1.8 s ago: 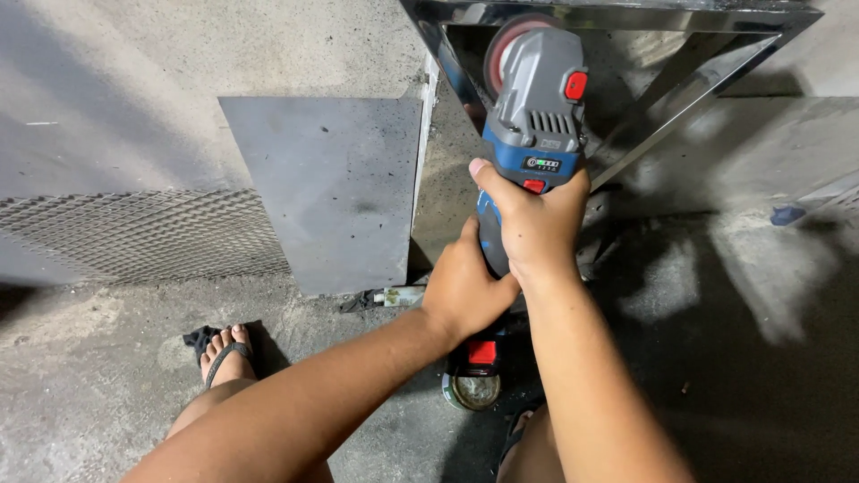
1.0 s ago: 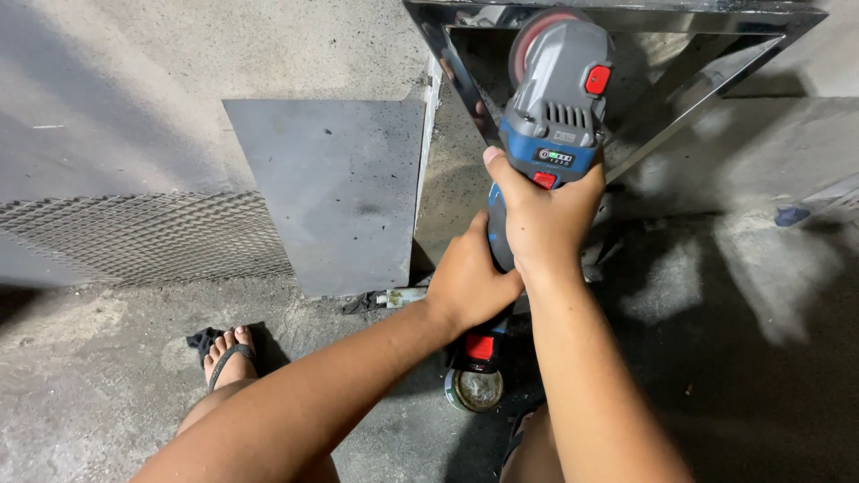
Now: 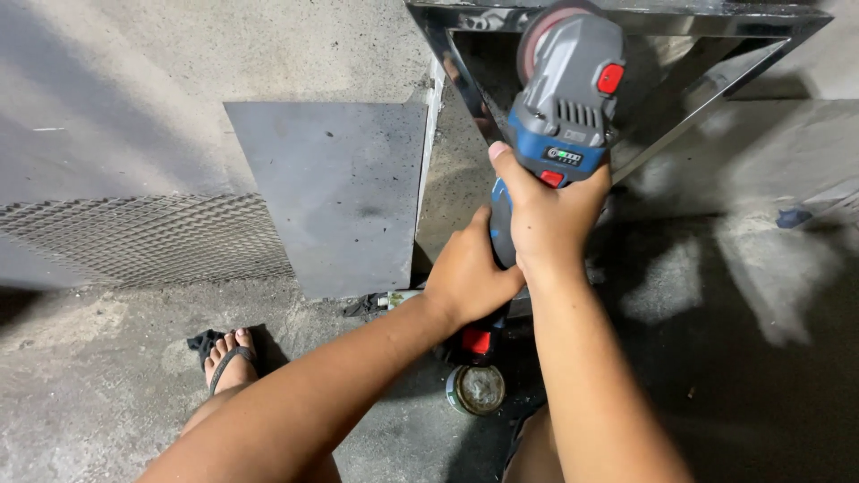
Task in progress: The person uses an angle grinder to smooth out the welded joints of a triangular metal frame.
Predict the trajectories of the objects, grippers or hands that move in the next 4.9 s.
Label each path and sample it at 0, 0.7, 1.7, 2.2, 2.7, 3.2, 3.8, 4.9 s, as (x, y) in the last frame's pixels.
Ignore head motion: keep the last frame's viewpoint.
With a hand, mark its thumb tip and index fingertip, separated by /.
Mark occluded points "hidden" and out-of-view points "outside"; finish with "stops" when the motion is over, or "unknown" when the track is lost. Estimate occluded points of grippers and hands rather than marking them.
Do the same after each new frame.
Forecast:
blue and gray cordless angle grinder: (548, 181) (523, 172) (521, 169) (513, 171) (555, 168) (530, 176) (540, 175) (526, 184)
left hand: (537, 257)/(489, 220) (536, 242)/(495, 216) (534, 239)/(492, 216) (526, 238)/(481, 209) (532, 251)/(484, 207) stops
right hand: (494, 152)/(554, 129) (463, 139)/(526, 101) (468, 139)/(528, 95) (451, 143)/(516, 96) (497, 128)/(550, 113) (477, 149)/(528, 104) (481, 144)/(543, 112) (471, 156)/(521, 122)

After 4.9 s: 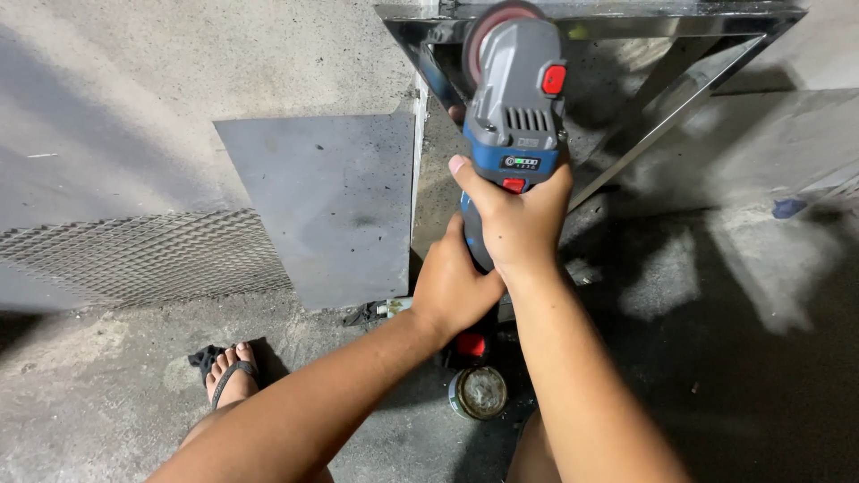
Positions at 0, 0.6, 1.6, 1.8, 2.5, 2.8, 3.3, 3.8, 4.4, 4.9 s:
blue and gray cordless angle grinder: (511, 188) (488, 180) (486, 172) (490, 171) (501, 175) (511, 173) (471, 174) (483, 173) (499, 176) (506, 175)
left hand: (520, 253)/(476, 230) (512, 244)/(471, 225) (513, 239)/(473, 221) (511, 241)/(469, 217) (515, 245)/(472, 222) (518, 248)/(474, 221) (507, 238)/(472, 225) (511, 246)/(470, 229) (519, 246)/(478, 228) (525, 243)/(482, 227)
right hand: (455, 163)/(502, 128) (425, 163)/(481, 119) (419, 154)/(470, 109) (426, 150)/(479, 107) (442, 154)/(483, 106) (447, 145)/(505, 109) (416, 159)/(448, 127) (415, 154)/(472, 112) (439, 151)/(485, 109) (451, 147)/(503, 113)

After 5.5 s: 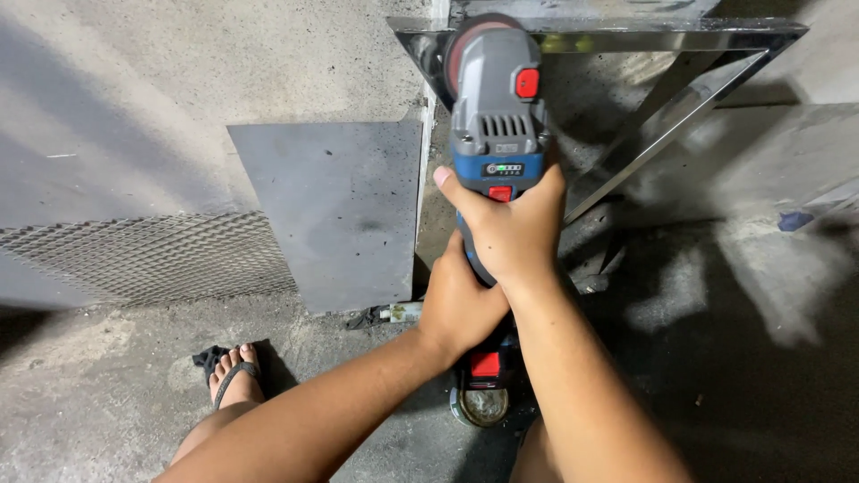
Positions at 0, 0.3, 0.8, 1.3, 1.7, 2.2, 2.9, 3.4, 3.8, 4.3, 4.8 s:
blue and gray cordless angle grinder: (499, 197) (506, 191) (490, 193) (495, 188) (497, 184) (486, 178) (547, 178) (532, 186) (523, 190) (537, 181) (540, 178)
left hand: (527, 256)/(487, 239) (527, 258)/(489, 242) (527, 256)/(485, 238) (528, 250)/(487, 237) (529, 254)/(487, 236) (527, 252)/(486, 232) (541, 261)/(494, 229) (533, 259)/(489, 239) (540, 258)/(496, 243) (551, 257)/(496, 232) (543, 253)/(492, 226)
right hand: (451, 162)/(511, 130) (443, 169)/(500, 135) (434, 179)/(460, 152) (440, 177)/(473, 142) (440, 170)/(478, 133) (433, 167)/(452, 146) (486, 145)/(532, 125) (474, 158)/(531, 128) (458, 171)/(509, 135) (467, 154)/(521, 127) (477, 147)/(530, 124)

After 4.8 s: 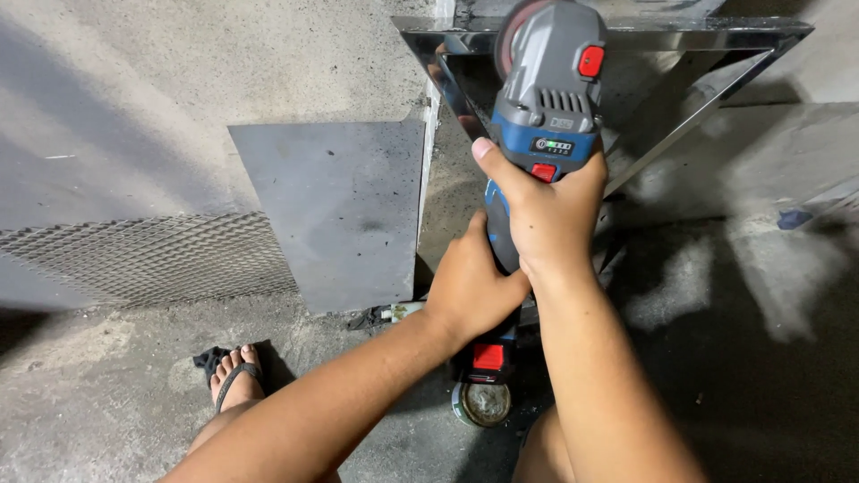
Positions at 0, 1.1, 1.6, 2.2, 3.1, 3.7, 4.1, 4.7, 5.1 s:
blue and gray cordless angle grinder: (540, 177) (538, 177) (514, 174) (513, 181) (487, 177) (491, 169) (510, 176) (523, 186) (491, 188)
left hand: (542, 251)/(491, 225) (539, 252)/(492, 228) (531, 242)/(490, 226) (530, 253)/(485, 232) (531, 251)/(481, 228) (533, 247)/(484, 225) (532, 257)/(484, 232) (524, 276)/(492, 247) (519, 271)/(482, 236)
right hand: (476, 146)/(529, 123) (473, 148)/(538, 118) (439, 151)/(505, 110) (450, 159)/(506, 119) (417, 167)/(458, 133) (420, 159)/(462, 128) (437, 155)/(487, 121) (473, 165)/(507, 133) (432, 173)/(456, 151)

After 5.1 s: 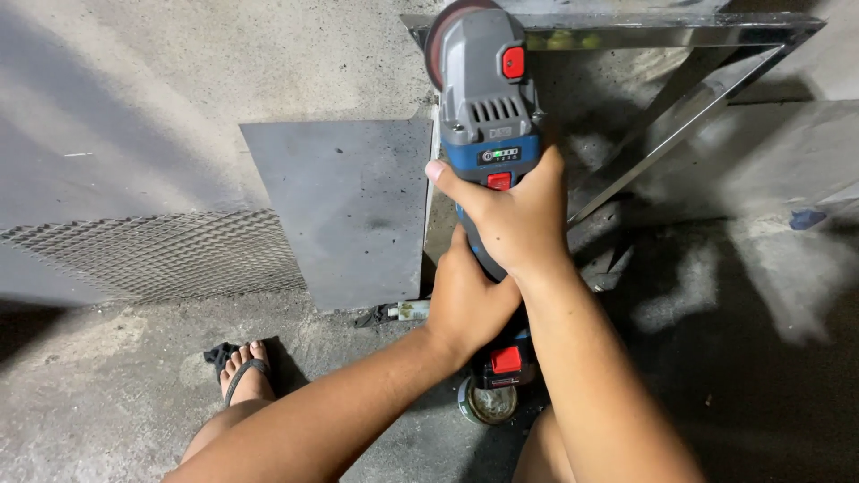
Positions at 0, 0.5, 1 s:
left hand: (526, 267)/(489, 233) (528, 270)/(490, 235) (540, 255)/(495, 238)
right hand: (442, 169)/(465, 148) (432, 184)/(460, 151) (421, 184)/(475, 146)

